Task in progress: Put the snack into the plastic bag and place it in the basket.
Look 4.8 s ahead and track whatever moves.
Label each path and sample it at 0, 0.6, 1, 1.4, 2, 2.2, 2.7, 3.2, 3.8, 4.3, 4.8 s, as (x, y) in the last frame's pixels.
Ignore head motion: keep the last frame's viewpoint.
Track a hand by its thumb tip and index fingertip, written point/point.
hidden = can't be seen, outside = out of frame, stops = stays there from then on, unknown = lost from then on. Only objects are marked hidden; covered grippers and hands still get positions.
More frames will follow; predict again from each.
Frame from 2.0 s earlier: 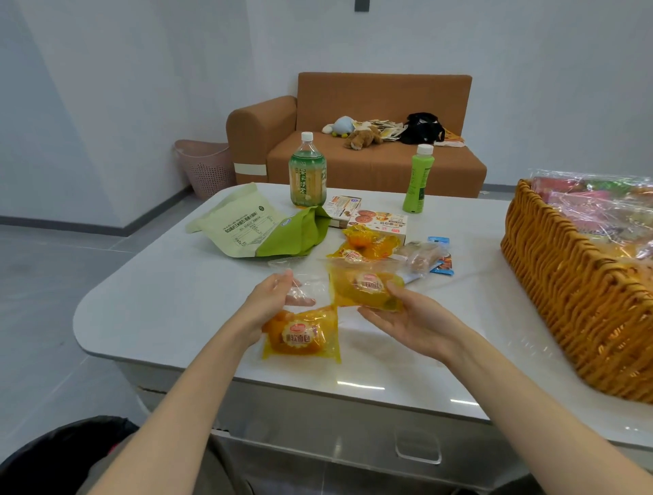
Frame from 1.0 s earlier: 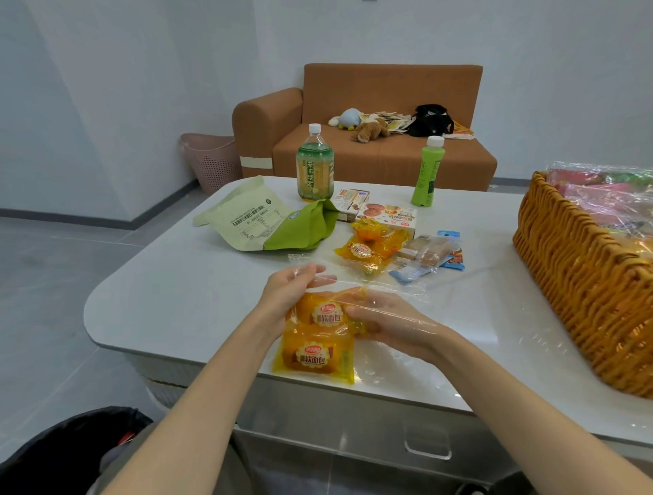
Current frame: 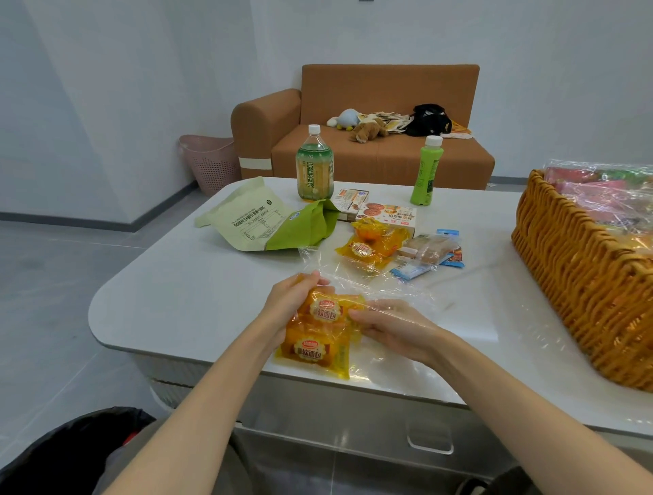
clear plastic zip bag: (352, 322) (347, 315) (349, 338) (335, 329) (321, 305) (326, 308) (333, 303) (334, 301) (336, 302) (343, 304) (344, 300)
yellow bread packet: (312, 349) (285, 336) (293, 343) (279, 338) (268, 330) (282, 337) (293, 332) (299, 330) (307, 332) (314, 341) (320, 341)
yellow bread packet: (326, 309) (304, 303) (317, 314) (300, 306) (280, 294) (298, 299) (306, 292) (313, 293) (320, 296) (326, 302) (327, 303)
yellow bread packet: (364, 251) (364, 251) (362, 250) (366, 257) (406, 287) (388, 291) (382, 269) (370, 267) (354, 266) (335, 268) (333, 264)
left hand: (319, 271)/(328, 281) (292, 264)/(300, 275) (307, 275)/(315, 285) (289, 266)/(295, 275) (254, 256)/(269, 267) (275, 255)/(291, 268) (291, 247)/(302, 256) (292, 246)/(301, 251) (303, 244)/(314, 250) (326, 255)/(315, 253) (333, 277)/(331, 270)
right hand: (348, 313)/(342, 315) (406, 255)/(401, 251) (366, 253)/(383, 252) (363, 268)/(382, 256) (403, 295)/(404, 275) (387, 299)/(388, 280) (392, 266)/(381, 262) (370, 267)/(368, 253) (357, 261)/(356, 248) (346, 266)/(333, 267) (351, 264)/(340, 266)

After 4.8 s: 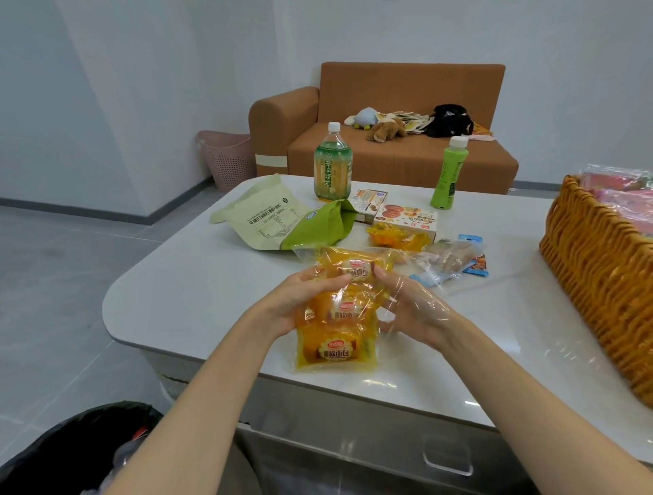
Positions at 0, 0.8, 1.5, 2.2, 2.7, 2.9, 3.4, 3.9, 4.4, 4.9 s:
clear plastic zip bag: (362, 306) (361, 313) (356, 312) (353, 313) (358, 325) (359, 324) (359, 326) stops
yellow bread packet: (336, 348) (335, 356) (322, 350) (318, 349) (325, 356) (326, 356) (333, 361) (335, 366) (323, 355) (315, 347)
yellow bread packet: (345, 308) (338, 318) (326, 314) (322, 314) (335, 322) (338, 321) hidden hidden hidden (327, 315)
yellow bread packet: (353, 268) (338, 271) (326, 271) (327, 275) (336, 292) (337, 290) (337, 292) (335, 293) (349, 283) (333, 281)
yellow bread packet: (410, 242) (410, 242) (410, 242) (410, 242) (410, 242) (410, 242) (410, 242) (410, 242) (410, 242) (383, 242)
left hand: (352, 282)/(349, 274) (351, 280)/(335, 267) (346, 276)/(330, 267) (343, 274)/(316, 263) (341, 294)/(297, 262) (333, 289)/(303, 259) (337, 297)/(340, 274) (358, 304)/(351, 278) (353, 279)/(352, 266) (341, 254)/(341, 236)
right hand: (371, 269)/(359, 270) (357, 271)/(344, 278) (350, 291)/(340, 286) (354, 304)/(342, 298) (362, 327)/(347, 321) (360, 329)/(344, 318) (366, 317)/(364, 299) (401, 303)/(405, 307) (407, 263)/(407, 238) (382, 252)/(375, 227)

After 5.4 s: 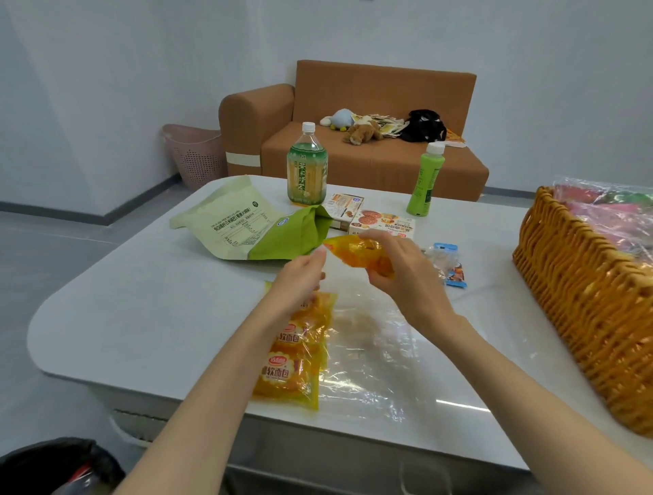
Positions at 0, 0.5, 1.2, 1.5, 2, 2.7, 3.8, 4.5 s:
yellow bread packet: (375, 261) (415, 321) (468, 357) (465, 380) (456, 359) (386, 342) (354, 328) (362, 356)
yellow bread packet: (352, 250) (335, 297) (352, 325) (365, 331) (308, 303) (289, 301) (295, 301) (325, 297)
left hand: (325, 245)/(324, 255) (329, 284)/(332, 283) (349, 310)/(348, 303) (365, 317)/(357, 306) (307, 283)/(292, 277) (289, 286)/(280, 278) (293, 287)/(287, 281) (320, 288)/(312, 279)
right hand: (367, 269)/(362, 231) (400, 289)/(408, 261) (428, 346)/(427, 324) (436, 328)/(438, 317) (421, 333)/(438, 330) (391, 323)/(377, 310) (362, 327)/(361, 329) (388, 276)/(383, 275)

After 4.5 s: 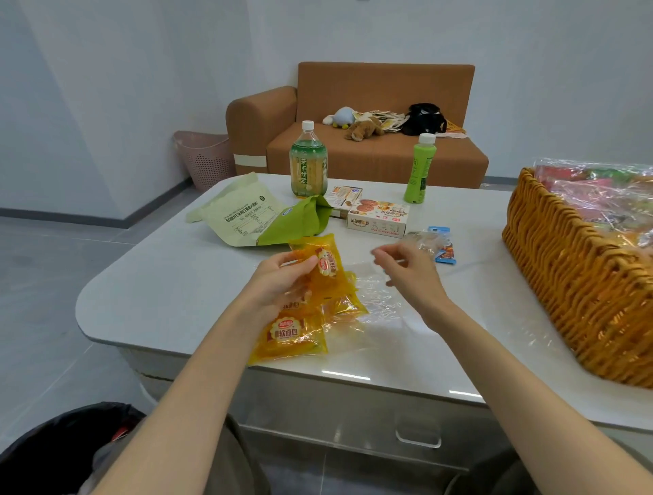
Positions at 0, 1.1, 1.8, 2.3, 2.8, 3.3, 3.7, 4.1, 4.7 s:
yellow bread packet: (288, 333) (281, 334) (283, 334) (285, 333) (283, 334) (279, 332) (280, 335) (284, 343) (298, 302)
yellow bread packet: hidden (299, 280) (298, 280) (300, 280) (300, 280) (299, 281) (298, 283) (300, 281) (327, 277)
yellow bread packet: (344, 297) (344, 297) (344, 297) (344, 297) (344, 297) (344, 297) (344, 297) (345, 291) (360, 297)
yellow bread packet: (322, 267) (389, 313) (400, 296) (379, 314) (355, 321) (340, 322) (334, 326) (336, 335) (341, 342)
left hand: (318, 261)/(312, 256) (306, 284)/(296, 267) (307, 284)/(296, 264) (307, 286)/(296, 265) (307, 285)/(296, 265) (309, 285)/(296, 266) (317, 288)/(299, 268) (350, 321)/(320, 274) (351, 327)/(327, 255)
right hand: (376, 248)/(373, 248) (389, 304)/(390, 304) (404, 281)/(403, 285) (379, 302)/(379, 307) (363, 313)/(361, 313) (351, 323)/(369, 318) (343, 331)/(346, 333) (351, 328)/(360, 322) (356, 297)/(360, 272)

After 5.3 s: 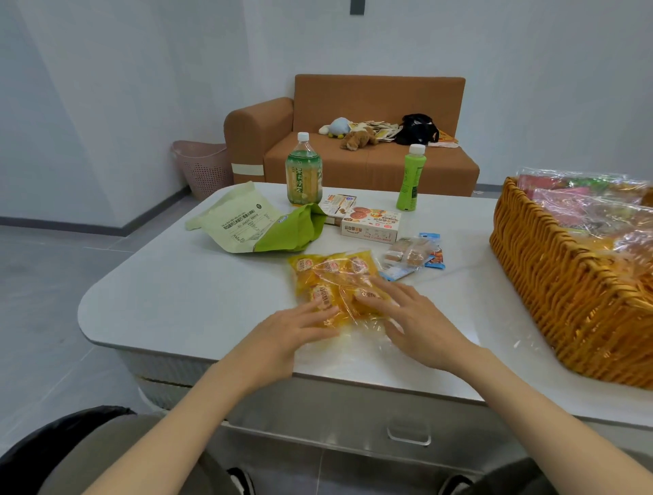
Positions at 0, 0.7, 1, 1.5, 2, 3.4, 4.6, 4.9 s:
yellow bread packet: (366, 297) (367, 302) (360, 302) (356, 301) (356, 300) (358, 315) (354, 306) (358, 308)
yellow bread packet: (323, 301) (322, 304) (316, 301) (312, 299) (314, 300) (311, 312) (318, 309) (313, 310)
left hand: (290, 343)/(343, 323) (306, 337)/(323, 329) (300, 315)/(312, 320) (287, 306)/(293, 313) (280, 271)/(303, 307) (287, 324)/(283, 339) (327, 312)/(313, 275) (310, 321)/(317, 281)
right hand: (378, 321)/(355, 290) (383, 357)/(354, 317) (372, 331)/(356, 319) (371, 314)/(362, 317) (374, 297)/(375, 306) (373, 316)/(386, 330) (336, 311)/(338, 279) (355, 316)/(345, 285)

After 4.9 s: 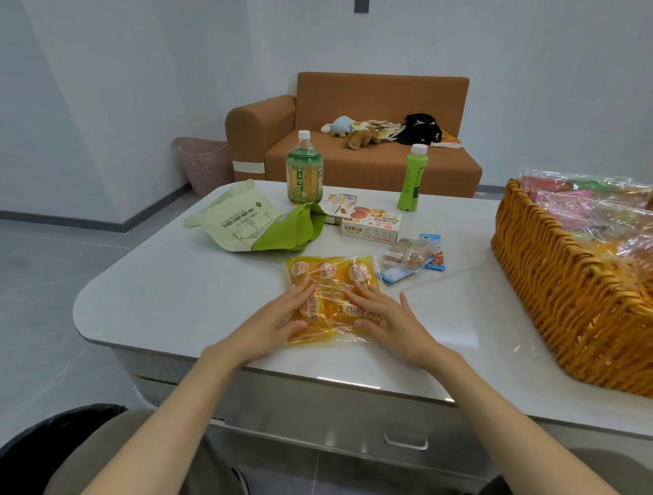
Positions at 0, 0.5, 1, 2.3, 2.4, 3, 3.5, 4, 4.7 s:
clear plastic zip bag: (333, 299) (336, 299) (339, 300) (334, 298) (334, 300) (356, 326) (355, 324) (371, 297) (579, 117)
yellow bread packet: (301, 269) (302, 270) (304, 271) (301, 266) (301, 267) (309, 301) (316, 331) (334, 325) (554, 199)
yellow bread packet: (328, 270) (331, 271) (333, 272) (331, 270) (331, 271) (334, 297) (336, 304) (342, 291) (540, 160)
yellow bread packet: (360, 272) (362, 272) (365, 274) (360, 271) (360, 272) (351, 282) (347, 285) (347, 258) (524, 109)
yellow bread packet: (355, 310) (359, 307) (361, 310) (355, 312) (354, 314) (388, 307) (390, 308) (403, 265) (615, 78)
yellow bread packet: (310, 311) (316, 312) (316, 312) (325, 321) (327, 321) (370, 344) (375, 347) (402, 318) (637, 165)
left hand: (307, 322)/(315, 281) (296, 328)/(313, 289) (282, 318)/(315, 291) (316, 281)/(309, 262) (318, 287)/(311, 266) (332, 286)/(321, 315) (336, 291)/(313, 279) (337, 269)/(328, 274) (468, 166)/(435, 162)
right hand: (353, 318)/(343, 286) (379, 318)/(359, 297) (393, 316)/(368, 298) (359, 286)/(359, 267) (357, 289)/(363, 267) (392, 301)/(387, 294) (376, 325)/(399, 295) (410, 277)/(420, 269) (621, 104)/(634, 66)

